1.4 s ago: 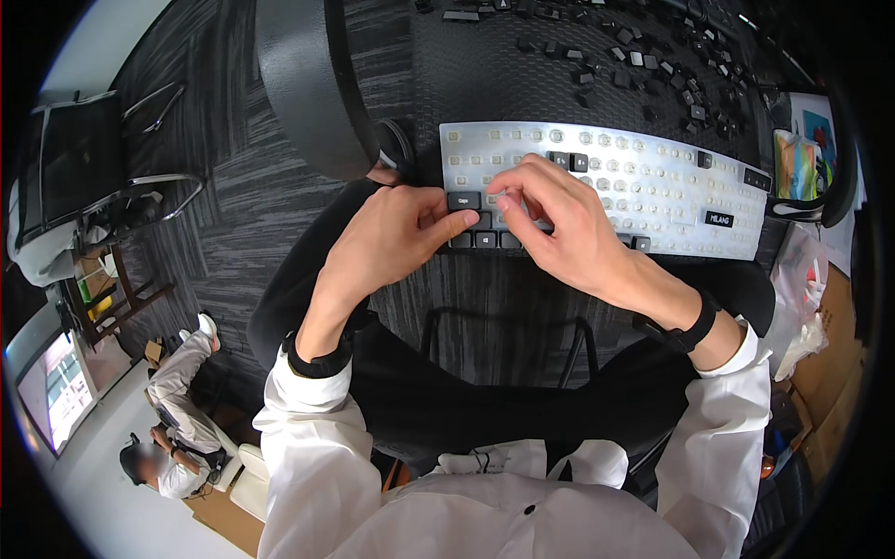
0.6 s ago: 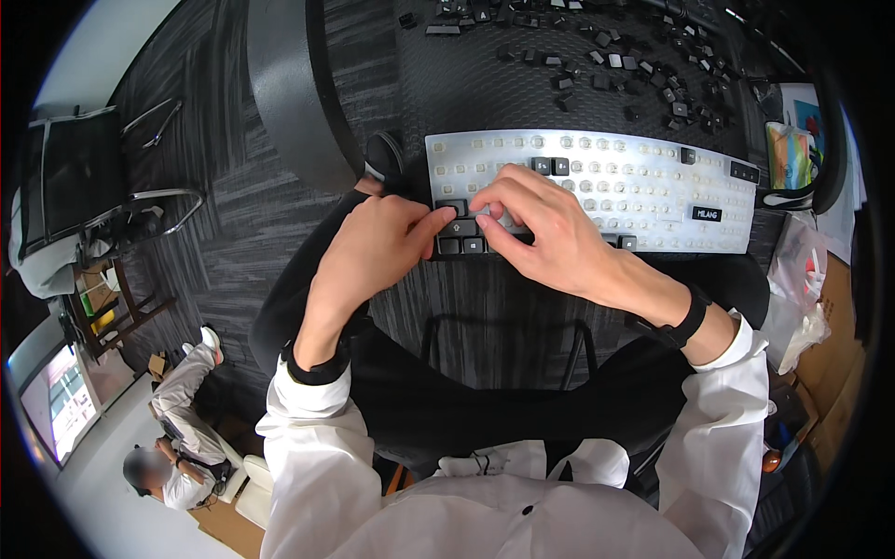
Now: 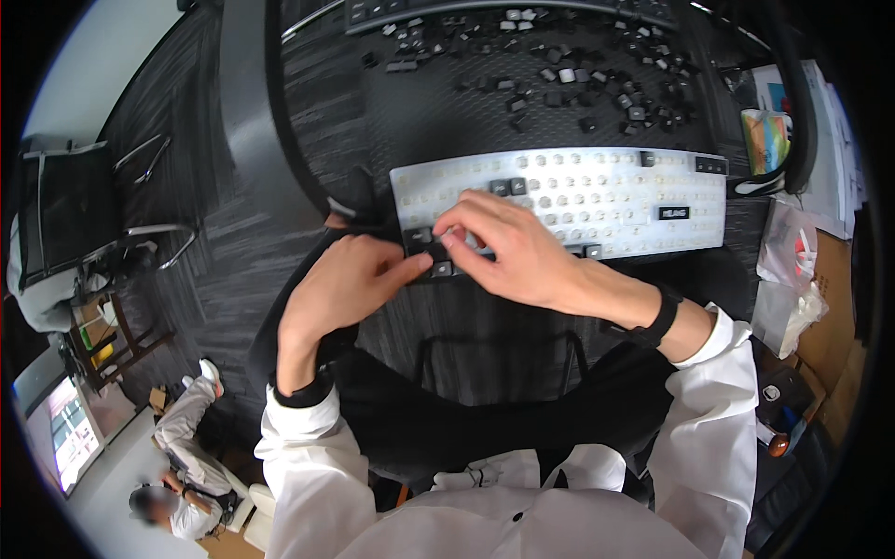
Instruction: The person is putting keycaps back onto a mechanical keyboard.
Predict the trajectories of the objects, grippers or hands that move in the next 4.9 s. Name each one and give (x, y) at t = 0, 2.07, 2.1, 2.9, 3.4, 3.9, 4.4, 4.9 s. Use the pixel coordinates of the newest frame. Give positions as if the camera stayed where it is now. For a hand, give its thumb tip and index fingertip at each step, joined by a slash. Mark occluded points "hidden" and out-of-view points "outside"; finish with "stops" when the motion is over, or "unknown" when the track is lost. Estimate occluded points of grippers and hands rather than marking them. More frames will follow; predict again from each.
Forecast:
wide black Tab keycap: hidden (483, 67) (483, 66) (525, 87) (530, 95) (524, 96) (519, 100) (521, 91)
left hand: (429, 262)/(391, 289) (484, 81)/(487, 57) (483, 78)/(486, 54) (511, 98)/(514, 74) (512, 93)/(518, 82) (510, 92)/(515, 91) (503, 86)/(513, 95) (509, 93)/(520, 78)
right hand: (450, 242)/(446, 230) (569, 92)/(566, 76) (567, 92)/(565, 74) (533, 105)/(535, 70) (534, 108)/(530, 74) (531, 115)/(534, 84) (531, 116)/(533, 89) (540, 107)/(542, 79)

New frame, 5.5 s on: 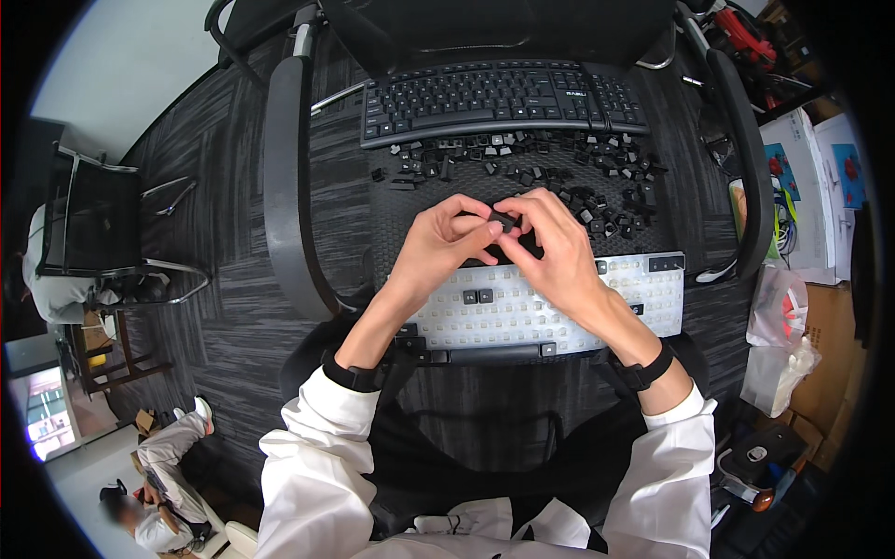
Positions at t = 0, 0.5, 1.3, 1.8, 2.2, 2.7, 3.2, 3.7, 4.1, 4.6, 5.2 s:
wide black Tab keycap: (501, 221) (504, 222) (505, 225) (487, 232) (457, 265) (449, 283) (447, 283) (408, 319) (411, 314) stops
left hand: (494, 225)/(493, 217) (488, 219)/(493, 213) (499, 227)/(494, 211) (462, 220)/(475, 219) (437, 257)/(446, 246) (438, 297)/(447, 271) (421, 343)/(404, 349) (395, 318)/(390, 335) (402, 314)/(396, 326) (407, 314)/(398, 330) (410, 308)/(405, 332)
right hand: (502, 234)/(503, 206) (506, 235)/(504, 208) (506, 238)/(503, 214) (499, 244)/(500, 221) (470, 274)/(469, 254) (462, 292)/(459, 274) (461, 293)/(462, 277) (424, 328)/(422, 313) (426, 324)/(424, 310) stops

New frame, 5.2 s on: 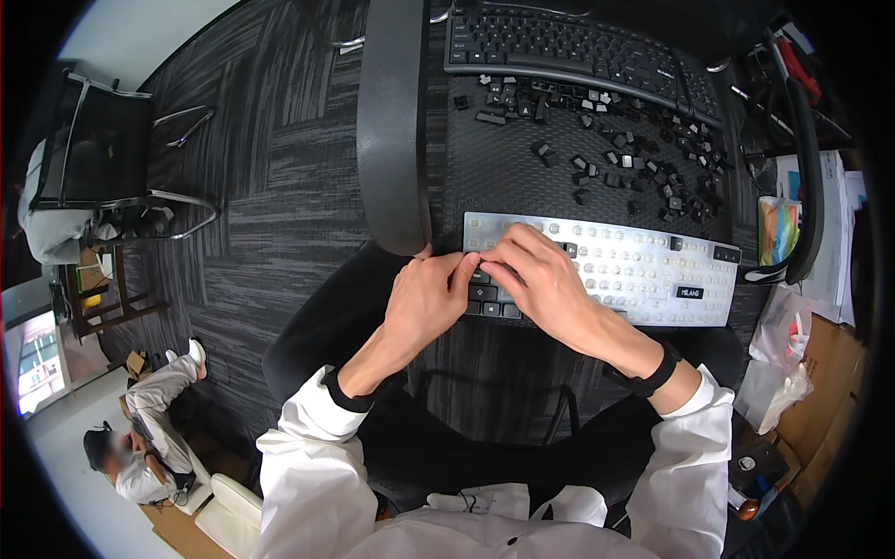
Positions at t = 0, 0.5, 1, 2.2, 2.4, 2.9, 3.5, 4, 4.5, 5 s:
left hand: (474, 256)/(461, 283) (474, 254)/(460, 275) (463, 240)/(451, 271) (511, 173)/(538, 134) (520, 172)/(542, 139) (547, 192)/(557, 174) (566, 184)/(584, 156) (575, 185)/(565, 156) (574, 187)/(561, 161) (579, 189)/(570, 151)
right hand: (491, 269)/(498, 262) (490, 267)/(497, 263) (507, 250)/(503, 238) (592, 190)/(593, 170) (587, 187)/(587, 167) (585, 190)/(588, 172) (588, 177)/(584, 168) (588, 177)/(579, 158) stops

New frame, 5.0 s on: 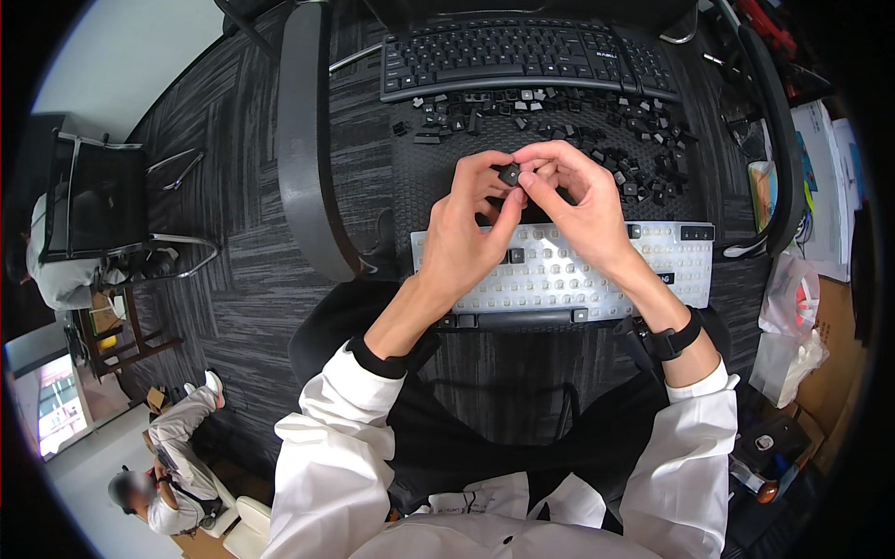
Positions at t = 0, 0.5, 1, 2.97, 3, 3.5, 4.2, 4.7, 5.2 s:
small black letter keycap: (510, 175) (509, 180) (510, 180) (500, 289) (500, 289) (499, 289) (505, 293) (504, 290) (510, 286)
left hand: (516, 194)/(499, 158) (516, 194)/(495, 166) (516, 194)/(496, 164) (441, 278)/(453, 252) (443, 279)/(456, 253) (440, 253)/(453, 235) (473, 256)/(466, 251) (484, 255)/(476, 254) (484, 259)/(479, 258)
right hand: (521, 181)/(511, 157) (521, 181)/(513, 167) (522, 180)/(512, 166) (510, 300)/(513, 285) (511, 301)/(513, 286) (510, 298)/(512, 285) (511, 302)/(516, 286) stops

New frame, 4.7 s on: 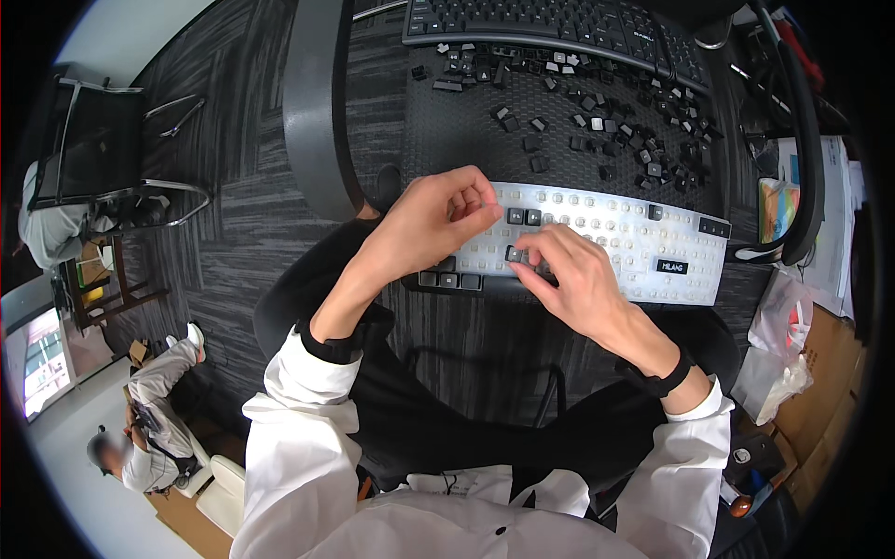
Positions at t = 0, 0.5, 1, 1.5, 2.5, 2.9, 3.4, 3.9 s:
small black letter keycap: (509, 124) (509, 124) (509, 124) (509, 124) (509, 124) (509, 124) (505, 151) (508, 183)
left hand: (497, 214)/(488, 212) (496, 218)/(490, 218) (483, 202)/(491, 203) (498, 239)/(489, 220) (491, 225)/(480, 212) (481, 175)/(479, 151) (480, 161)/(481, 139) (495, 178)/(502, 159)
right hand: (520, 267)/(526, 252) (525, 265)/(532, 249) (520, 266)/(523, 251) (521, 265)/(526, 251) (526, 229)/(532, 216) (510, 168)/(508, 135) (520, 172)/(523, 153) (515, 201)/(512, 162)

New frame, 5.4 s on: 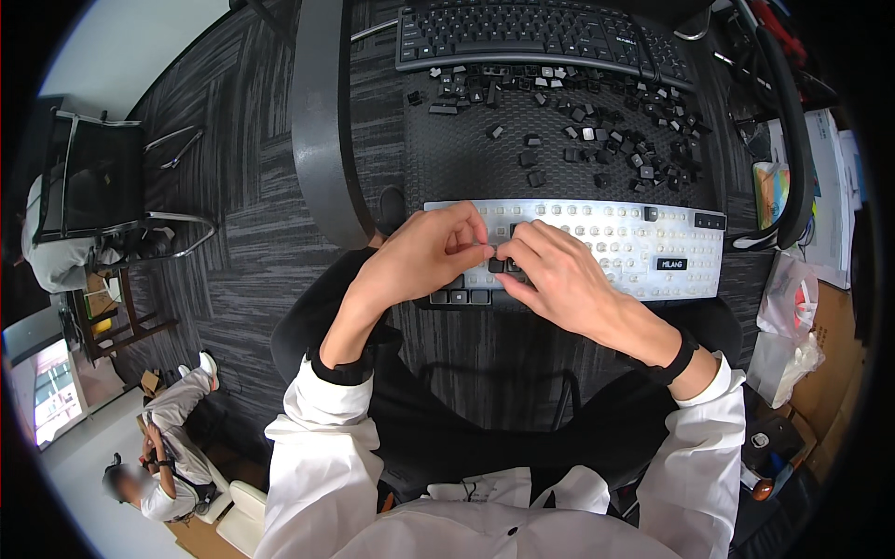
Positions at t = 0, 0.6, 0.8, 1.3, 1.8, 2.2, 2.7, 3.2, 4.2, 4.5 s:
small black keycap: (527, 159) (527, 159) (527, 159) (527, 159) (527, 159) (527, 159) (527, 159) (521, 172) (509, 191) (516, 199)
left hand: (487, 254)/(475, 245) (486, 259)/(477, 245) (486, 265)/(478, 247) (490, 269)/(474, 251) (488, 256)/(475, 244) (483, 204)/(480, 194) (482, 203)/(479, 189) (484, 205)/(480, 192) (501, 200)/(501, 183) (506, 204)/(504, 191)
right hand: (508, 279)/(511, 260) (510, 281)/(513, 260) (509, 280)/(513, 259) (509, 280)/(516, 263) (504, 271)/(509, 258) (541, 195)/(542, 176) (537, 183)/(538, 153) (525, 181)/(533, 166) (517, 210)/(505, 179) (518, 211)/(516, 189)

